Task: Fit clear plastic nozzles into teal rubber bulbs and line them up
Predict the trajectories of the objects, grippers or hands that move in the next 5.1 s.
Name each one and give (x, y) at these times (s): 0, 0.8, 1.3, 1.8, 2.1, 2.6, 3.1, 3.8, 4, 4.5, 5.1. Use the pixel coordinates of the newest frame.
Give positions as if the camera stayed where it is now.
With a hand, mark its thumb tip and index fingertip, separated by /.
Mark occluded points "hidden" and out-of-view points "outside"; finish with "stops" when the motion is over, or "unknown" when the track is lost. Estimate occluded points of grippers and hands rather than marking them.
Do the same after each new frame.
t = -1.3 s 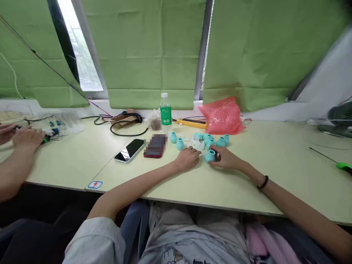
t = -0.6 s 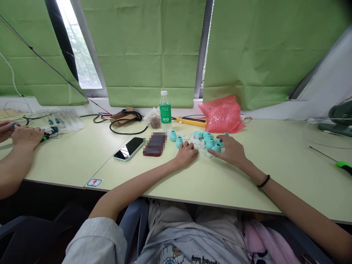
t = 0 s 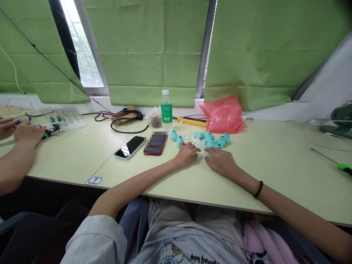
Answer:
left hand: (196, 155)/(200, 152) (198, 155)/(198, 154) (203, 156)/(203, 155) (203, 156)/(203, 155) (203, 155)/(204, 153) (202, 155)/(204, 152) (202, 154)/(203, 152) (203, 156)/(204, 154) (203, 156)/(204, 153) (202, 155)/(202, 152) (200, 154)/(202, 151)

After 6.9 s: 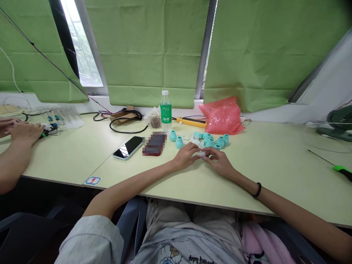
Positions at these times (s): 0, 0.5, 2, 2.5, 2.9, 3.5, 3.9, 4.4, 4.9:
left hand: (201, 157)/(202, 151) (202, 159)/(203, 149) (204, 162)/(198, 160) (204, 163)/(201, 154) (203, 160)/(199, 157) (203, 159)/(199, 156) (205, 160)/(199, 160) (204, 160)/(203, 151) (203, 157)/(205, 151)

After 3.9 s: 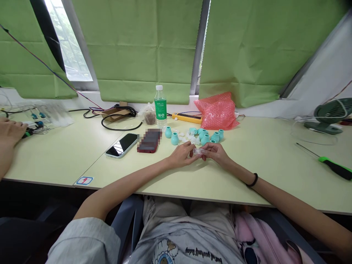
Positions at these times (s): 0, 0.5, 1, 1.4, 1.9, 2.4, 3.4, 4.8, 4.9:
teal rubber bulb: (213, 142) (213, 142) (213, 142) (213, 142) (213, 142) (212, 141) (194, 150) (194, 150) (187, 143)
clear plastic nozzle: (198, 151) (199, 150) (200, 152) (220, 132) (221, 131) (219, 134) (201, 150) (200, 150) (194, 140)
left hand: (200, 156)/(195, 156) (199, 155)/(198, 146) (198, 153)/(200, 146) (193, 151)/(195, 145) (199, 151)/(199, 142) (211, 145)/(208, 140) (198, 154)/(195, 151) (200, 155)/(197, 148) (193, 146)/(190, 140)
right hand: (203, 152)/(202, 152) (202, 151)/(202, 150) (202, 151)/(198, 154) (219, 135)/(220, 135) (220, 132)/(221, 132) (220, 135)/(219, 135) (203, 153)/(200, 148) (204, 144)/(201, 155) (204, 142)/(198, 149)

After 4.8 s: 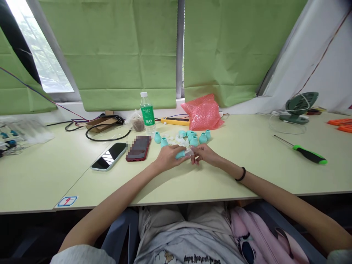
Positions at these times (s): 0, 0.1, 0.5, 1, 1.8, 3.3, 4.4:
teal rubber bulb: (180, 155) (173, 148) (165, 146) (173, 154) (175, 157) (180, 158) hidden
clear plastic nozzle: (189, 153) (182, 144) (173, 142) (181, 151) (184, 156) (191, 153) hidden
small translucent nozzle tip: hidden hidden hidden hidden (191, 156) (198, 151) (225, 130)
left hand: (189, 158)/(186, 151) (182, 149)/(179, 144) (174, 144)/(172, 142) (182, 154)/(182, 149) (185, 160)/(185, 154) (189, 160)/(190, 147) (178, 158)/(181, 150)
right hand: (191, 147)/(190, 158) (191, 144)/(187, 152) (180, 149)/(176, 143) (184, 148)/(180, 146) (191, 159)/(191, 154) (198, 151)/(196, 150) (205, 139)/(203, 135)

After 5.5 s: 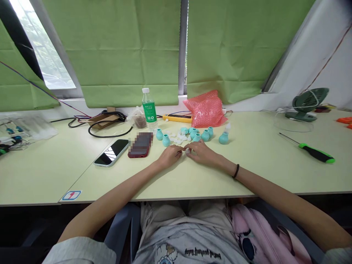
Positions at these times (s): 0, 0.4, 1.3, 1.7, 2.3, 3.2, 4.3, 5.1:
left hand: (181, 154)/(186, 152) (179, 154)/(184, 150) (185, 156)/(188, 153) (185, 156)/(188, 153) (183, 155)/(188, 150) (187, 161)/(189, 155) (187, 156)/(188, 153) (187, 152)/(186, 147)
right hand: (189, 154)/(185, 151) (197, 156)/(187, 153) (192, 158)/(188, 157) (191, 159)/(188, 156) (189, 159)/(188, 157) (189, 159)/(187, 159) (190, 156)/(185, 152) (195, 143)/(195, 136)

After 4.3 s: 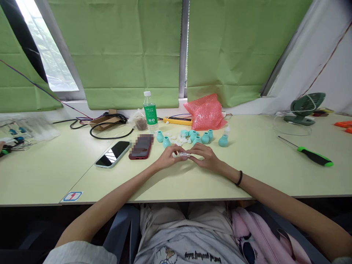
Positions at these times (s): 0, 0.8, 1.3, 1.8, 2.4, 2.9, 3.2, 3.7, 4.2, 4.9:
teal rubber bulb: (197, 142) (197, 143) (179, 152) (176, 149) (175, 151) (177, 153) (179, 154) (181, 157) (166, 143) (160, 138)
clear plastic nozzle: (184, 155) (182, 150) (186, 151) (188, 146) (188, 152) (189, 153) (190, 155) (192, 156) (178, 140) (170, 133)
left hand: (188, 158)/(188, 155) (188, 154)/(187, 149) (188, 154)/(189, 148) (186, 149)/(185, 148) (184, 157)/(183, 151) (187, 158)/(184, 152) (187, 160)/(185, 153) (188, 161)/(187, 153) (176, 143)/(174, 140) (169, 136)/(167, 135)
right hand: (191, 158)/(185, 154) (195, 145)/(195, 138) (189, 157)/(188, 145) (193, 150)/(190, 145) (192, 155)/(188, 150) (192, 156)/(188, 152) (193, 155)/(188, 154) (192, 154)/(189, 158) (187, 152)/(183, 145) (180, 147)/(177, 139)

